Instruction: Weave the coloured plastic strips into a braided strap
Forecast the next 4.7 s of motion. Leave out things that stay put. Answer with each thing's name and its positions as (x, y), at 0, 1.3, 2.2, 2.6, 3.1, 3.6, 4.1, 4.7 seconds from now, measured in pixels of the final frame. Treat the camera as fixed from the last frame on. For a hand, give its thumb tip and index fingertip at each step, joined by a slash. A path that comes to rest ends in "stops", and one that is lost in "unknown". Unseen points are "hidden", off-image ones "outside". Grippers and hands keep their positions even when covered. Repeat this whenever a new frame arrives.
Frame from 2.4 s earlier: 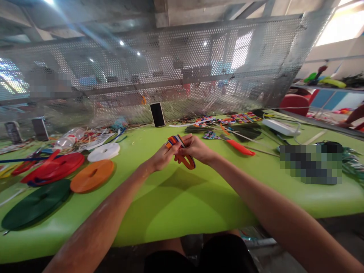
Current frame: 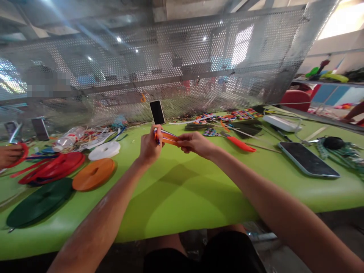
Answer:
bundle of coloured plastic strips: (168, 138) (175, 147) (173, 143) stops
left hand: (162, 129)/(163, 129) (175, 133)/(176, 141) (179, 140)/(188, 136) (171, 135)/(177, 138) (177, 135)/(177, 139) (176, 135)/(173, 140) (174, 131)/(182, 127) (175, 132)/(183, 132)
right hand: (176, 145)/(176, 144) (172, 155)/(174, 159) (174, 152)/(175, 156) (176, 147)/(181, 153) (172, 143)/(177, 154) (170, 141)/(173, 153) (176, 136)/(176, 148) (174, 136)/(177, 150)

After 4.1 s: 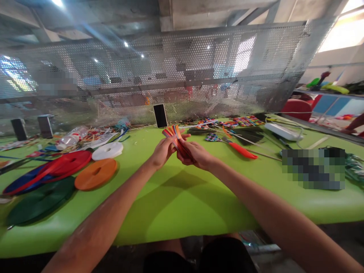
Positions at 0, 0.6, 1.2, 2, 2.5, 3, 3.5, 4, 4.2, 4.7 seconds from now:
left hand: (177, 134)/(186, 131) (179, 136)/(186, 136) (182, 138)/(184, 140) (182, 137)/(184, 140) (182, 136)/(186, 139) (181, 137)/(182, 142) (181, 136)/(184, 140) (181, 136)/(185, 137) (181, 137)/(185, 138) (180, 137)/(184, 140)
right hand: (179, 139)/(179, 151) (177, 139)/(179, 154) (173, 147)/(173, 152) (176, 142)/(178, 156) (177, 140)/(178, 153) stops

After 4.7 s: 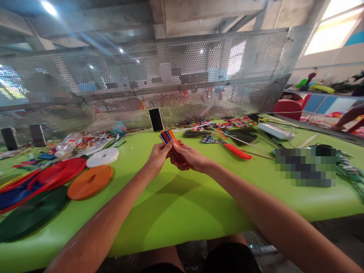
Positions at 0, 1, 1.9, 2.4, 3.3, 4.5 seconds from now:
bundle of coloured plastic strips: (173, 147) (172, 147) (174, 145) (172, 148) (177, 156) (179, 167)
left hand: (175, 141)/(179, 144) (176, 141)/(176, 146) (175, 139)/(182, 141) (176, 140)/(181, 141) (176, 145)/(186, 145) (183, 152)/(187, 160)
right hand: (172, 143)/(174, 156) (169, 151)/(173, 161) (171, 146)/(172, 157) (169, 150)/(169, 159) (174, 154)/(173, 162) (176, 161)/(172, 168)

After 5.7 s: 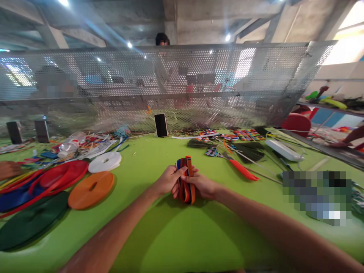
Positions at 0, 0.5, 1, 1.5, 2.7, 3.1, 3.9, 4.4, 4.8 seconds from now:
bundle of coloured plastic strips: (187, 180) (186, 185) (171, 170) (173, 170) (213, 167) (212, 169) (212, 171) (212, 174) (211, 176)
left hand: (189, 169)/(195, 175) (193, 174)/(199, 180) (169, 153)/(169, 165) (173, 153)/(173, 164) (180, 162)/(179, 170) (175, 157)/(172, 162) (176, 159)/(171, 162) (174, 156)/(170, 160) (173, 154)/(171, 161)
right hand: (181, 177)/(178, 187) (180, 194)/(178, 192) (181, 186)/(182, 186) (180, 184)/(189, 197) (195, 163)/(201, 179) (198, 162)/(196, 171) (193, 163)/(190, 168) (193, 164)/(194, 175) (192, 166)/(191, 174)

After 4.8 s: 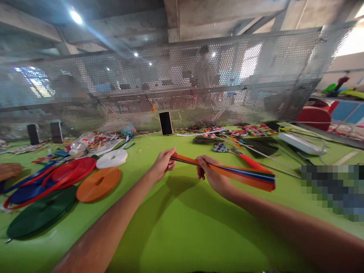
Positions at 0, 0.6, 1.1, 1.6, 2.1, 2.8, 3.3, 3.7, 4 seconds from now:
bundle of coloured plastic strips: (219, 168) (220, 170) (222, 174) (223, 181) (219, 199) (222, 168) (206, 174) (187, 163) (187, 165)
left hand: (178, 148)/(175, 155) (182, 153)/(177, 159) (182, 150)/(178, 157) (183, 151)/(178, 158) (185, 159)/(179, 164) (186, 166)/(179, 170) (175, 158)/(169, 163) (159, 151)/(156, 157) (160, 150)/(157, 156)
right hand: (197, 158)/(197, 167) (196, 160)/(194, 164) (191, 165)/(190, 160) (189, 170)/(188, 159) (187, 182)/(186, 187) (200, 159)/(198, 172) (194, 172)/(189, 173) (203, 152)/(202, 158) (200, 162)/(213, 167)

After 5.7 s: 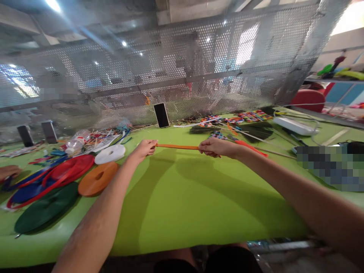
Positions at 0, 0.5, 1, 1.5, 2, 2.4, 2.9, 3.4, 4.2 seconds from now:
bundle of coloured plastic strips: (183, 148) (182, 148) (186, 148) (185, 153) stops
left hand: (160, 141)/(156, 146) (158, 140)/(154, 145) (185, 153)/(187, 148) (181, 153)/(184, 155) (182, 155)/(183, 155) (182, 155)/(185, 153) (180, 155)/(184, 155) (181, 155)/(185, 155) (168, 152)/(179, 148)
right hand: (196, 149)/(203, 154) (202, 148)/(203, 154) (201, 148)/(201, 151) (200, 152)/(200, 154) (206, 153)/(202, 153) (218, 149)/(208, 144) (216, 151)/(210, 152) (217, 152)/(210, 153) (222, 136)/(209, 134)

